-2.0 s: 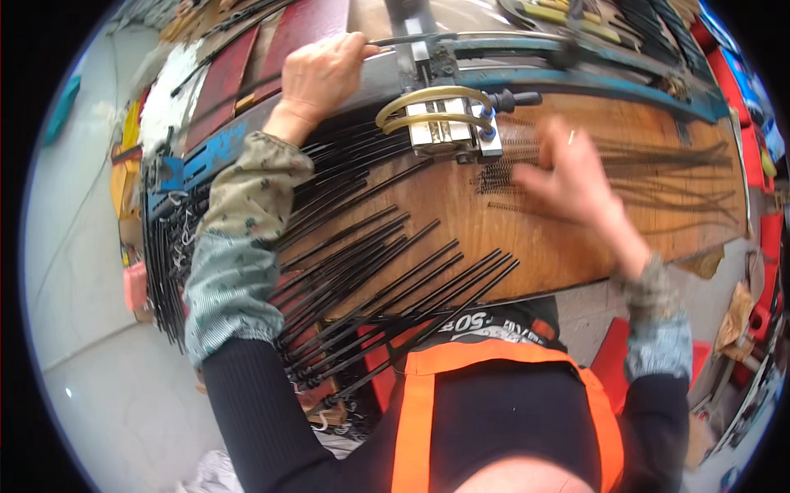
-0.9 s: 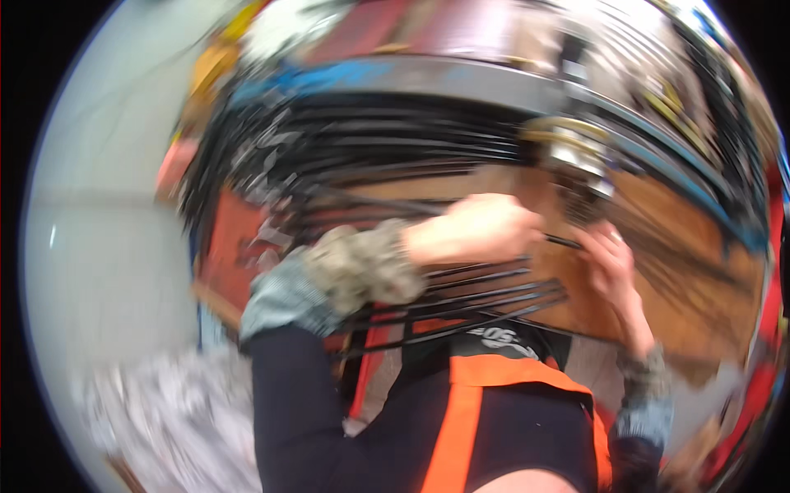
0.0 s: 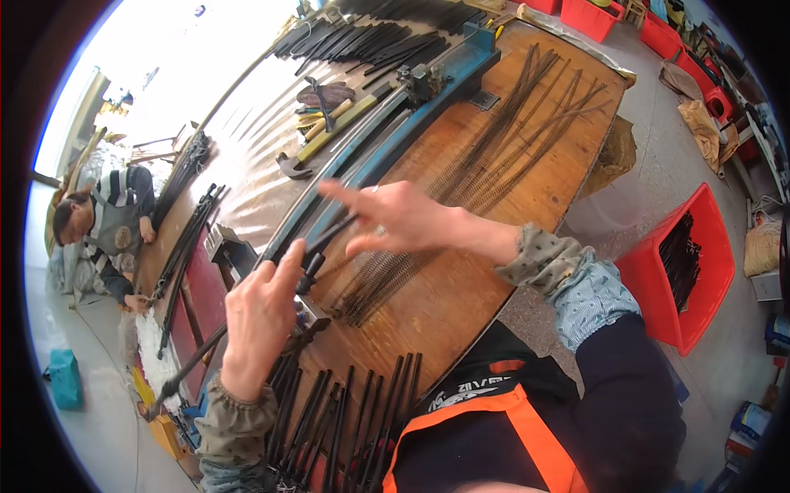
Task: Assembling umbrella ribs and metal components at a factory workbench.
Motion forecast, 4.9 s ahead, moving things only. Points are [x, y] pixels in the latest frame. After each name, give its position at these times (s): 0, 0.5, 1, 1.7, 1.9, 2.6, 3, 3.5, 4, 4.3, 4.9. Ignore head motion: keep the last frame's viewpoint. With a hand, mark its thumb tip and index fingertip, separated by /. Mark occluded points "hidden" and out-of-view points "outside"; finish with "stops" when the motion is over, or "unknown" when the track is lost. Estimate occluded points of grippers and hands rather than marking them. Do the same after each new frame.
black umbrella shaft: [241, 314] [224, 340] [175, 361] [194, 425] [196, 420] [194, 419] [194, 390] [209, 353] [211, 346] [216, 335] [203, 336]
long coil spring: [438, 166] [398, 202] [308, 198] [184, 242] [126, 287] [152, 293] [270, 230] [304, 191] [294, 213] hidden hidden
left hand: [288, 280]/[294, 249] [256, 304]/[260, 279] [186, 347]/[177, 336] [190, 406]/[182, 401] [192, 400]/[185, 395] [190, 400]/[183, 394] [208, 368]/[200, 352] [246, 291]/[244, 293] [248, 291]/[247, 297] [245, 289]/[243, 296] [233, 284]/[230, 289]
right hand: [364, 221]/[350, 169] [337, 245]/[311, 230] [356, 203]/[348, 187] [195, 273]/[196, 273] [210, 287]/[209, 284] [235, 311]/[235, 303] [362, 126]/[358, 124] [382, 116]/[383, 112] [370, 166]/[344, 162] [351, 246]/[332, 230] [377, 295]/[362, 283]

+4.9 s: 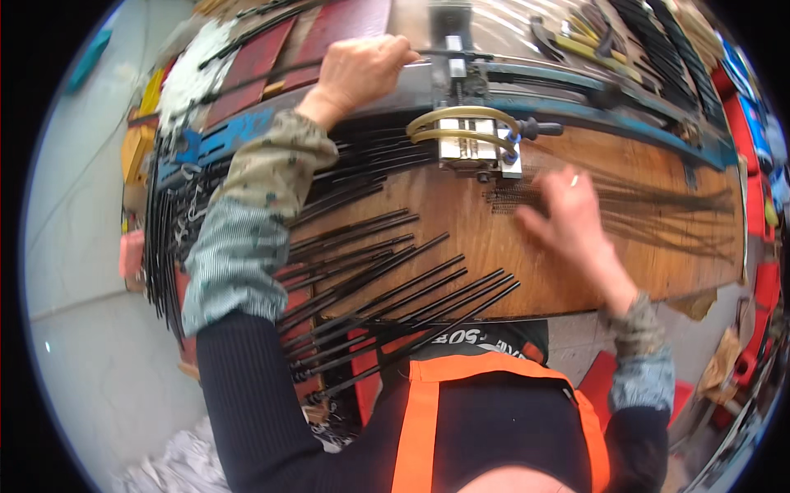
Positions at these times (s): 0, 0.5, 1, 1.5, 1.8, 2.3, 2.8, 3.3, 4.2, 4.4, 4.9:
black umbrella shaft: [339, 234] [293, 252] [303, 259] [335, 253] [412, 228] [570, 103] [490, 69] [324, 75] [216, 146] [216, 143] [296, 91]
long coil spring: hidden hidden [607, 218] [614, 244] [626, 230] [675, 170] [648, 155] [605, 95] outside [501, 54] [567, 73]
left hand: [409, 52]/[396, 52] [386, 222]/[369, 216] [441, 231]/[436, 227] [483, 253]/[469, 249] [413, 226]/[426, 210] [546, 117]/[565, 101] [490, 93]/[521, 76] [341, 66]/[350, 43] [241, 113]/[236, 102] [272, 113]/[269, 99] [421, 74]/[407, 73]
right hand: [530, 206]/[535, 185] [517, 222]/[516, 218] [513, 213]/[521, 220] [522, 240]/[513, 229] [529, 223]/[541, 192] [643, 153]/[665, 130] [621, 153]/[640, 128] [604, 122]/[613, 104] [446, 59]/[454, 61] [602, 78]/[600, 77] [655, 107]/[658, 106]

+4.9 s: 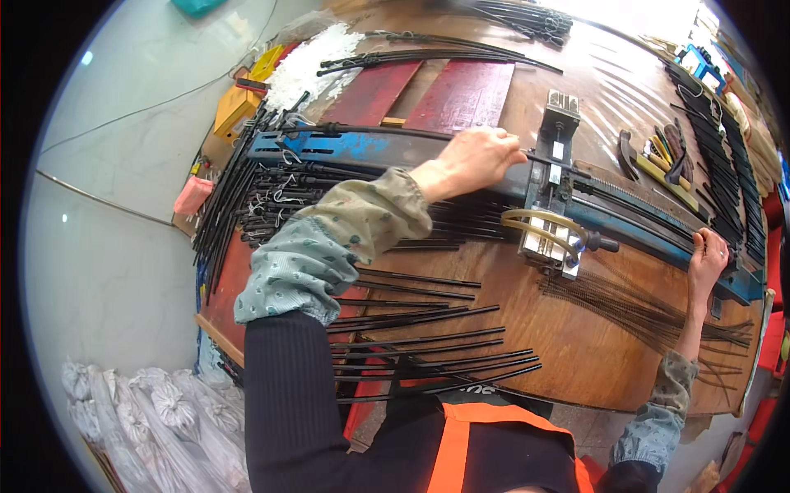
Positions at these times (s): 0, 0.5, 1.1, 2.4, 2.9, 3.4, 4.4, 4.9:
black umbrella shaft: [426, 134] [451, 136] [468, 142] hidden hidden hidden hidden hidden
black umbrella shaft: [395, 276] [395, 276] [395, 276] [411, 282] [460, 242] [567, 187] [468, 182] [357, 118]
long coil spring: [636, 191] [613, 189] hidden hidden hidden hidden hidden hidden
long coil spring: hidden hidden hidden [650, 334] [650, 388] [693, 303] [662, 243] [646, 104]
left hand: [523, 159]/[511, 152] [521, 152]/[506, 149] [531, 152]/[518, 147] [518, 309]/[502, 302] [546, 292]/[569, 284] [620, 227]/[651, 224] [540, 198]/[580, 190] [393, 108]/[398, 81]
right hand: [700, 234]/[703, 233] [645, 263]/[649, 248] [604, 247]/[610, 236] [566, 304]/[563, 291] [582, 313]/[609, 274] [677, 271]/[701, 249] [643, 251]/[663, 228] [556, 138]/[554, 131]

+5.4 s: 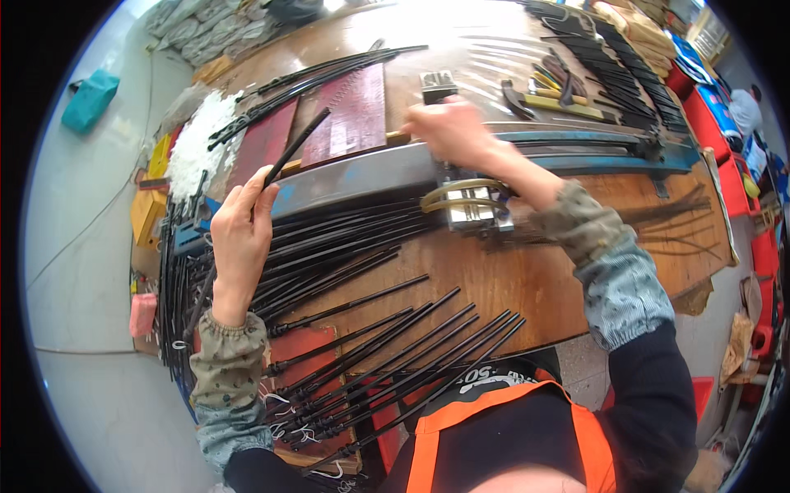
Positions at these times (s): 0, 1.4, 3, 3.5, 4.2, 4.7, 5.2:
black umbrella shaft: [247, 203] [336, 167] hidden hidden hidden hidden hidden
black umbrella shaft: [339, 308] [339, 308] [386, 313] [506, 170] [425, 162] [284, 143] [235, 224]
long coil spring: hidden hidden [588, 249] [640, 215] [603, 199] [529, 133] [377, 16]
left hand: [270, 187]/[266, 166] [412, 145]/[395, 150] [464, 290]/[451, 290] [515, 181]/[556, 167] [469, 167]/[495, 152] [321, 134]/[319, 122] [250, 196]/[246, 191]
right hand: [416, 128]/[421, 124] [541, 195]/[540, 175] [508, 280]/[494, 264] [595, 190]/[605, 164] [566, 188]/[567, 170] [564, 166]/[564, 152] [409, 134]/[406, 127]

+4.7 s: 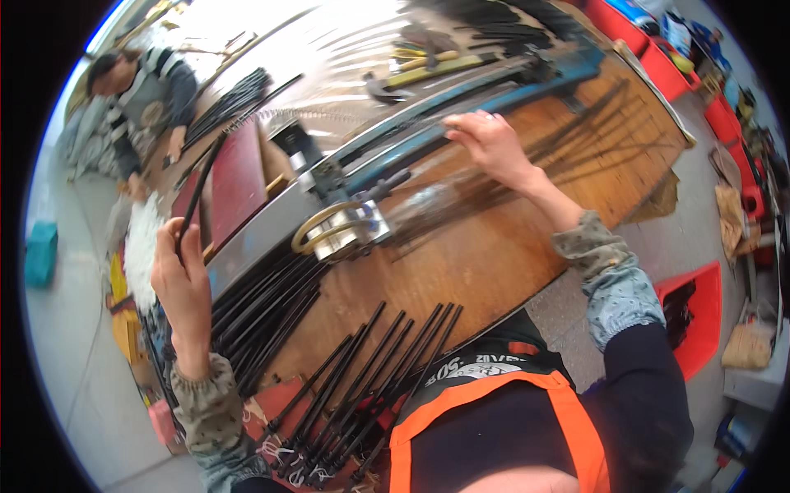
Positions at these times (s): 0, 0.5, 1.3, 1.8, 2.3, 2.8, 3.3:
black umbrella shaft: [179, 246] [178, 322] [211, 250] [176, 286] [221, 246] [219, 249] [240, 226]
long coil spring: [395, 120] [202, 97] [381, 89] [353, 125] [409, 114] [411, 111] hidden
left hand: [199, 227]/[195, 216] [181, 294]/[177, 290] [264, 188]/[261, 184] [215, 236]/[209, 230] [299, 186]/[291, 191] [297, 190]/[290, 189] [294, 186]/[286, 194]
right hand: [447, 134]/[440, 120] [280, 180]/[279, 173] [476, 86]/[477, 82] [444, 88]/[446, 86] [495, 75]/[496, 71] [496, 79]/[494, 72] [438, 166]/[422, 156]

